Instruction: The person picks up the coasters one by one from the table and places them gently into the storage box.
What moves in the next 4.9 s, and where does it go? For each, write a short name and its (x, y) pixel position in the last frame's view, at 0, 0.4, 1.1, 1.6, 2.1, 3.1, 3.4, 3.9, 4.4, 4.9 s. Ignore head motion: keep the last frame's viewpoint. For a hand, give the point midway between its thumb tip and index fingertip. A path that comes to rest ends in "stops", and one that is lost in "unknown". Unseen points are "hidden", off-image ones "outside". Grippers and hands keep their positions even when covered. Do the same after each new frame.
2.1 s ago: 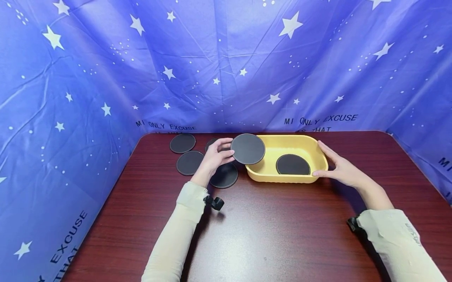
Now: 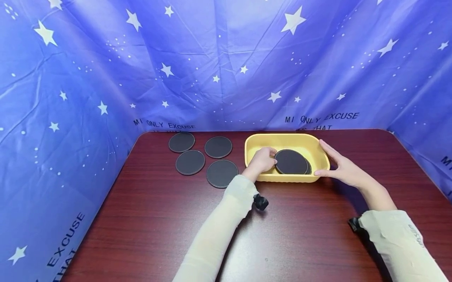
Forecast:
round black coaster: (291, 162) (293, 163) (299, 165) stops
left hand: (281, 156) (284, 157) (287, 158) (287, 159) (288, 158) (292, 152) (286, 145) (243, 140) (213, 144) (191, 150)

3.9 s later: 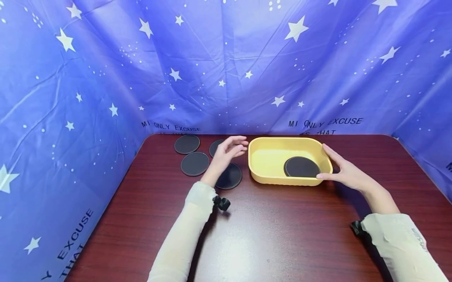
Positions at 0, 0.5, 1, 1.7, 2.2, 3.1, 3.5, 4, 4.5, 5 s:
round black coaster: (195, 164) (195, 164) (195, 164) (195, 164) (195, 163) (197, 166) (197, 165) (198, 163) (206, 161) (213, 158)
left hand: (247, 142) (218, 146) (197, 151) (189, 159) (193, 164) (186, 162) (187, 162) (188, 160) (196, 158) (202, 155)

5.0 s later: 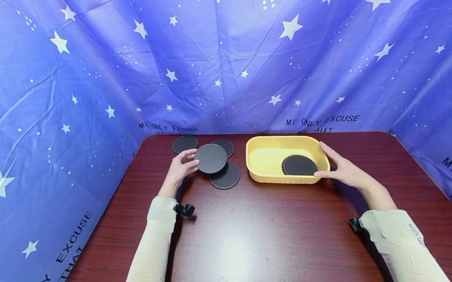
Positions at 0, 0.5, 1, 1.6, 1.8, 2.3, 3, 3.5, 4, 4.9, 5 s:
round black coaster: (210, 158) (219, 155) (229, 153) (246, 152) (251, 153) (263, 154) (283, 160) (291, 162) (297, 166) (301, 166) (301, 166)
left hand: (200, 156) (208, 152) (218, 150) (235, 148) (240, 149) (252, 150) (274, 152) (283, 155) (283, 158) (289, 162) (290, 163)

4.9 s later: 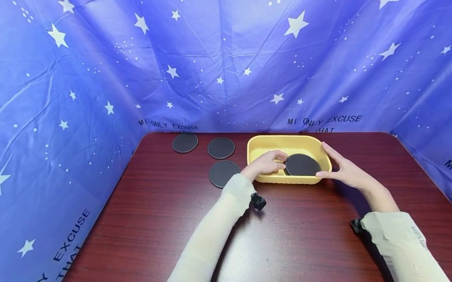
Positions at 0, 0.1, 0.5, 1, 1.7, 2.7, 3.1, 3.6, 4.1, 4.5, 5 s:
left hand: (291, 162) (291, 162) (291, 163) (290, 157) (286, 152) (258, 152) (245, 152) (234, 156) (226, 161) (222, 164) (219, 168)

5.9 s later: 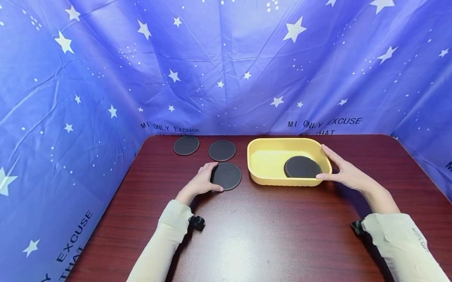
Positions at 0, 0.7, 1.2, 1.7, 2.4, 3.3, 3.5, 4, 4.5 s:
round black coaster: (225, 176) (224, 176) (223, 178) (222, 179) (221, 173) (224, 164) (226, 163) (233, 161) (241, 160)
left hand: (223, 177) (222, 173) (215, 173) (214, 172) (211, 167) (213, 159) (215, 158) (222, 157) (230, 155)

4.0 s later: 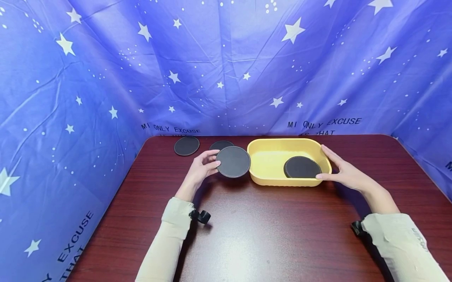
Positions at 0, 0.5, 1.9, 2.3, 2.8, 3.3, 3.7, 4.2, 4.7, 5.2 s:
round black coaster: (233, 161) (240, 161) (269, 157) (280, 158) (287, 161) (289, 164) (295, 165) (299, 167) (301, 168) (304, 167)
left hand: (222, 157) (230, 155) (258, 151) (269, 152) (276, 153) (281, 156) (283, 156) (288, 158) (292, 162) (295, 164)

